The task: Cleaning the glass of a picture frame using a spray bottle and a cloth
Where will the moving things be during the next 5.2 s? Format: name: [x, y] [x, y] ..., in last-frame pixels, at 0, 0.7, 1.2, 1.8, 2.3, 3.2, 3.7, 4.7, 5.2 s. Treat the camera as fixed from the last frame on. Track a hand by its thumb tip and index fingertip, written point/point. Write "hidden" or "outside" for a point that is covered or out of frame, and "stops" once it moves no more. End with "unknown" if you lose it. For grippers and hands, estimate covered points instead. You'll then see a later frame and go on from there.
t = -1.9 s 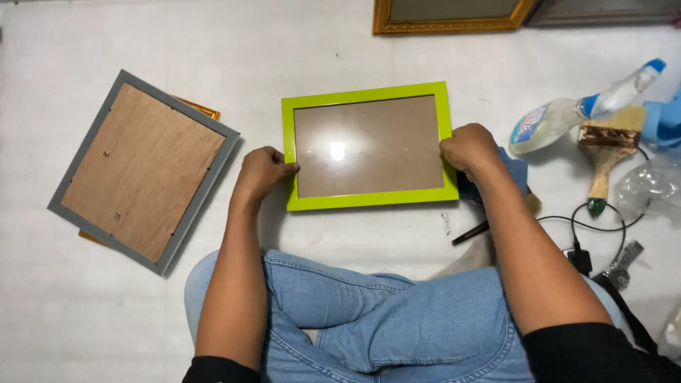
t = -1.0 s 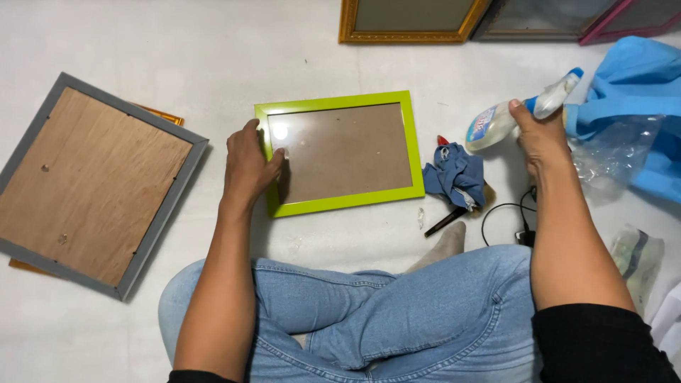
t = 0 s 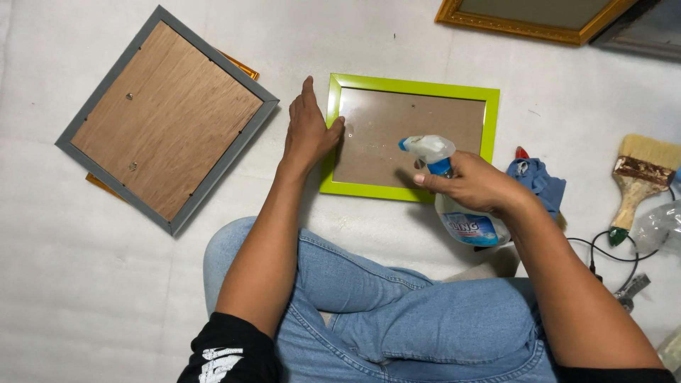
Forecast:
clear spray bottle with blue nozzle: [458, 202] [539, 206] [598, 144] [636, 117] stops
blue cloth: [537, 183] [537, 183] [537, 183] [537, 183] [527, 188] [472, 125] [467, 128] [367, 144] [423, 148]
left hand: [341, 121]/[309, 80] [343, 120]/[309, 81] [346, 119]/[314, 80] [348, 113]/[315, 77] [352, 109]/[319, 72] [419, 137]/[409, 120] [438, 139]/[397, 104] [339, 130]/[326, 114] [338, 130]/[326, 113]
right hand: [420, 180]/[435, 188] [501, 190]/[519, 192] [585, 111]/[597, 108] [608, 128]/[634, 132] [541, 175]/[538, 167] [496, 135]/[493, 114] [466, 123]/[459, 119] [371, 171]/[394, 144] [447, 165]/[455, 141]

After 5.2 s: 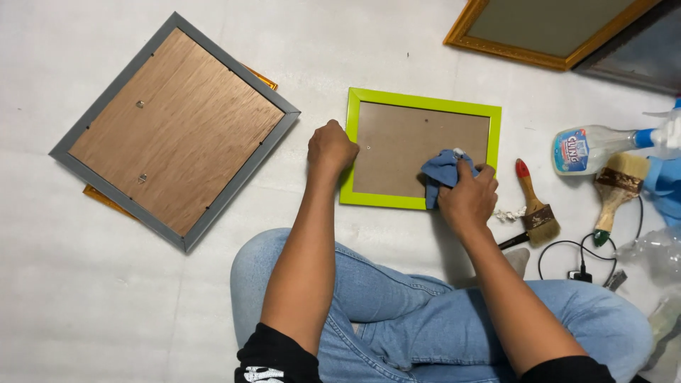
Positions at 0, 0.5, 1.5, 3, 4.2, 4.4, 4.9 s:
blue cloth: [445, 172] [393, 173] [478, 148] [475, 146] [450, 146] [387, 141] [371, 175]
left hand: [351, 152]/[336, 135] [351, 151]/[336, 135] [352, 152]/[341, 135] [458, 150]/[451, 134] [357, 143]/[346, 128] stops
right hand: [450, 186]/[457, 164] [403, 195]/[400, 161] [462, 170]/[485, 151] [489, 121]/[507, 118] [417, 165]/[434, 146] [371, 169]/[375, 150] [373, 211]/[367, 193]

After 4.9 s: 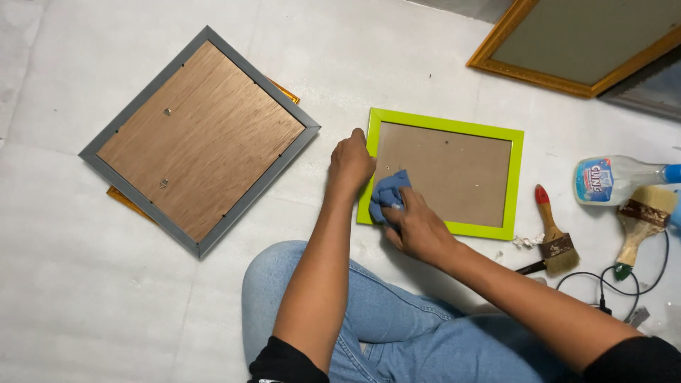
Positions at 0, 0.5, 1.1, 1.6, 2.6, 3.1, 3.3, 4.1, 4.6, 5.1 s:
blue cloth: [388, 196] [396, 132] [395, 130] [514, 183] [510, 198] [407, 193] [487, 199] [490, 190] [514, 197] [514, 197]
left hand: [370, 160]/[364, 148] [360, 163]/[365, 146] [358, 163]/[364, 144] [392, 182]/[374, 128] [398, 215]/[374, 139] [395, 214]/[370, 138] [390, 218]/[368, 138] [389, 217]/[368, 138] [389, 213]/[369, 135] [390, 209]/[370, 133]
right hand: [388, 231]/[382, 213] [397, 163]/[396, 148] [392, 159]/[394, 147] [497, 202]/[502, 189] [503, 219]/[507, 213] [406, 221]/[405, 211] [488, 223]/[488, 214] [484, 215]/[482, 201] [370, 255]/[361, 236] [516, 256]/[519, 255]

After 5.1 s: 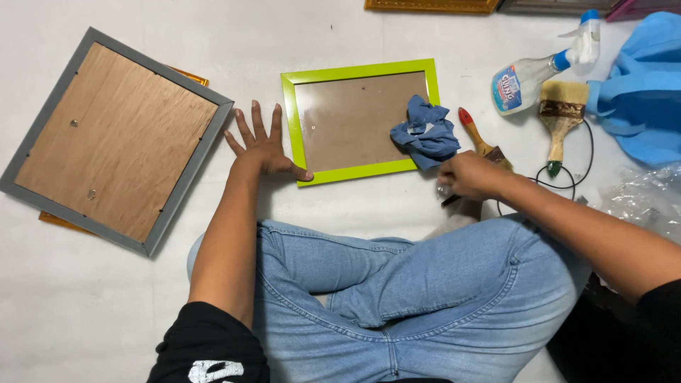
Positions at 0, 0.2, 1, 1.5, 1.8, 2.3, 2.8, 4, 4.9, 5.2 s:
white frayed fabric scrap: hidden hidden hidden [464, 161] [459, 163] [525, 157] [602, 150] [585, 172] stops
right hand: [441, 187]/[445, 186] [465, 175]/[451, 177] [462, 187]/[464, 187] [481, 162]/[480, 162] [462, 169]/[465, 164] [467, 168]/[462, 166] [600, 151]/[605, 149] [457, 131]/[455, 131] [590, 138]/[597, 128] [418, 158]/[426, 117]

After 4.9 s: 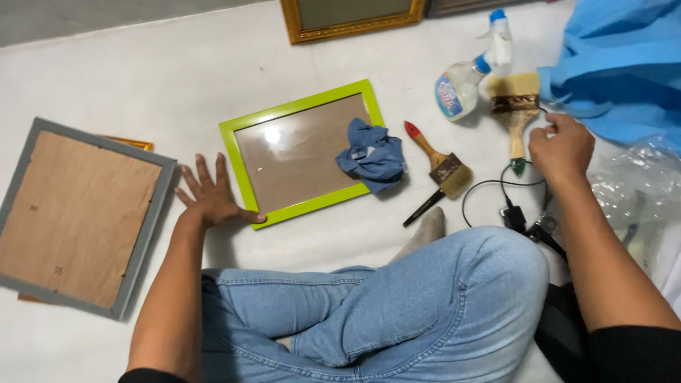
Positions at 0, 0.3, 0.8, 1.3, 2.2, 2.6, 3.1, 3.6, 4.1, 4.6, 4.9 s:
blue cloth: [371, 155] [359, 150] [271, 175] [260, 191] [248, 174] [280, 208] [381, 176] [345, 122] [308, 137] [268, 143] [291, 142]
left hand: [261, 221]/[219, 157] [262, 215]/[215, 153] [263, 218]/[217, 155] [225, 177]/[218, 159] [220, 174]/[220, 163] [225, 178]/[223, 165] [229, 161]/[202, 136] [229, 163]/[215, 136] stops
right hand: [541, 133]/[549, 120] [363, 182]/[368, 138] [272, 213]/[269, 177] [275, 220]/[248, 187] [248, 191]/[244, 166] [284, 231]/[274, 207] [379, 196]/[377, 170] [335, 123]/[355, 109] [304, 148]/[303, 122] [262, 162]/[260, 137] [292, 157]/[282, 134]

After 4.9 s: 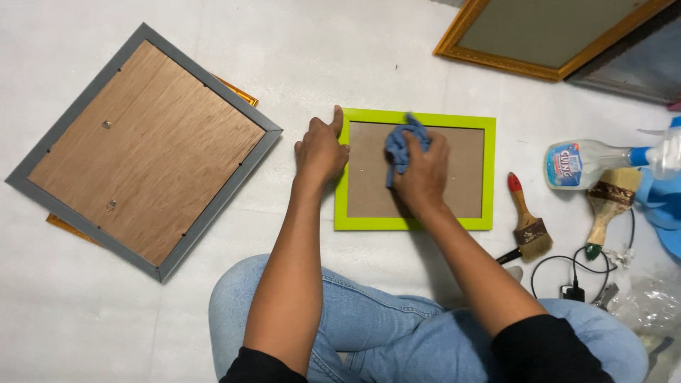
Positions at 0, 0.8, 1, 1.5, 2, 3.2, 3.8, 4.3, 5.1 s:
blue cloth: [403, 146] [396, 162] [466, 162] [360, 124] [359, 169] [452, 196] [427, 169] [325, 150] [323, 175]
left hand: [343, 147]/[338, 112] [338, 149]/[334, 111] [337, 148]/[335, 111] [339, 148]/[338, 111] [337, 145]/[336, 108] [352, 144]/[335, 101] [430, 183]/[405, 136] [348, 181]/[325, 136] [336, 194]/[320, 163]
right hand: [401, 161]/[407, 137] [392, 183]/[395, 158] [462, 177]/[476, 159] [359, 134]/[360, 117] [364, 185]/[352, 168] [456, 225]/[448, 198] [434, 163]/[425, 158] [380, 219]/[382, 173] [374, 215]/[377, 168]

